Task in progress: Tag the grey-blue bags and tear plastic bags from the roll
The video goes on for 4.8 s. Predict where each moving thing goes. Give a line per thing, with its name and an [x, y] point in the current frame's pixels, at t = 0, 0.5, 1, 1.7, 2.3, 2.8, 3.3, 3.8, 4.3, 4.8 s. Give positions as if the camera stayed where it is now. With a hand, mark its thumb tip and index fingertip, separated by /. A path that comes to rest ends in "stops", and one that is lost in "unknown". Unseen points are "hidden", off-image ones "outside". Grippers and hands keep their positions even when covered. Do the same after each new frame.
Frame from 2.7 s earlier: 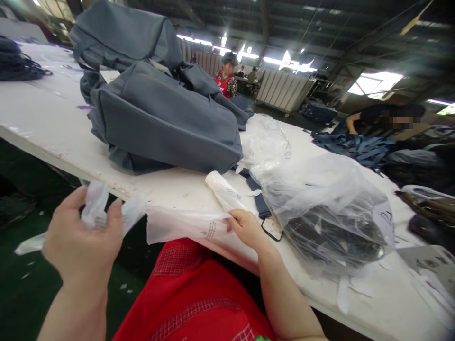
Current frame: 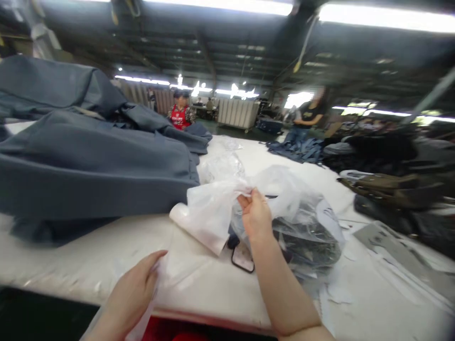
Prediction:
bunch of thin white plastic bags: [153, 294] hidden hidden outside outside outside outside [121, 325] outside outside

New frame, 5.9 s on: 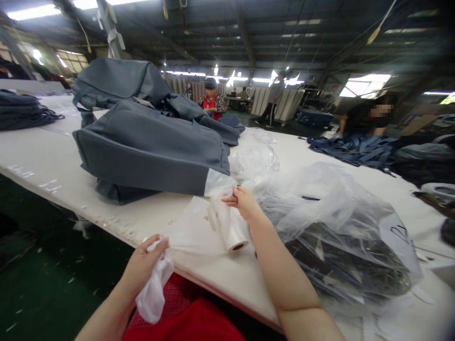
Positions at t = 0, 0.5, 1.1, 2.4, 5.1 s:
white roll of plastic bags: [228, 224] [233, 214] stops
bunch of thin white plastic bags: [154, 284] [78, 336] [164, 247] [101, 257] [81, 321]
left hand: [170, 239]/[165, 244] [111, 274]/[108, 283] [175, 214]/[168, 207] [103, 237]/[96, 244] [79, 305]/[79, 293]
right hand: [232, 189]/[228, 190] [279, 175]/[305, 158] [196, 224]/[194, 212] [200, 212]/[202, 215] [163, 292]/[159, 228]

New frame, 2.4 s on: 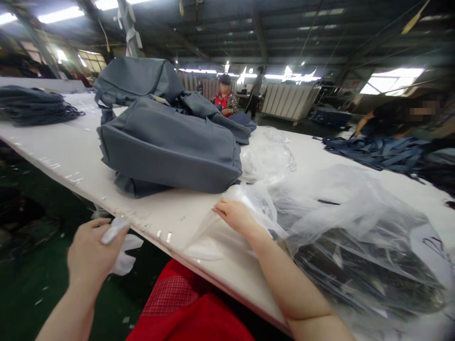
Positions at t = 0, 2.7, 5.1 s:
bunch of thin white plastic bags: [121, 246] [106, 303] hidden
left hand: [123, 227]/[116, 234] [105, 289]/[103, 278] unknown
right hand: [213, 209]/[214, 213] [181, 285]/[176, 223] [266, 180]/[266, 171]

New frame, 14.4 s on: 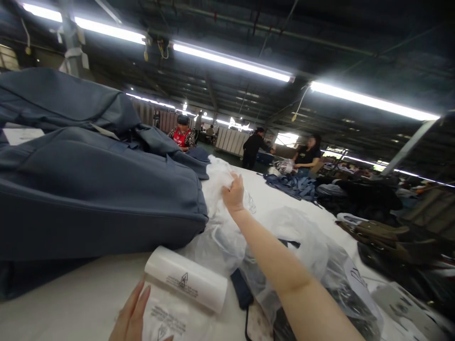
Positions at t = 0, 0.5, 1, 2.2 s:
clear bag of white tags: [227, 192] [233, 198] [237, 202] [240, 209]
translucent printed plastic bag: hidden hidden [174, 332] outside

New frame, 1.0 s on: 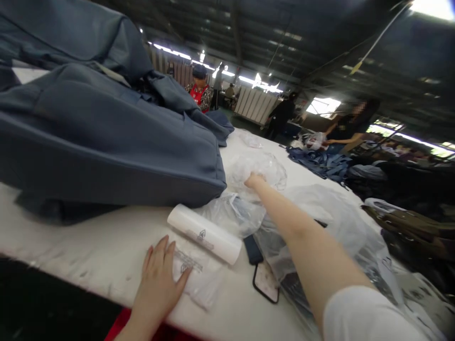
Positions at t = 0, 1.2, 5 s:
clear bag of white tags: [257, 173] [264, 180] [264, 180]
translucent printed plastic bag: [193, 272] [181, 292] outside
left hand: [186, 266]/[174, 246] [174, 301]/[164, 273] [59, 340]/[80, 311]
right hand: [244, 181]/[251, 175] [214, 240]/[215, 221] [225, 257]/[220, 249]

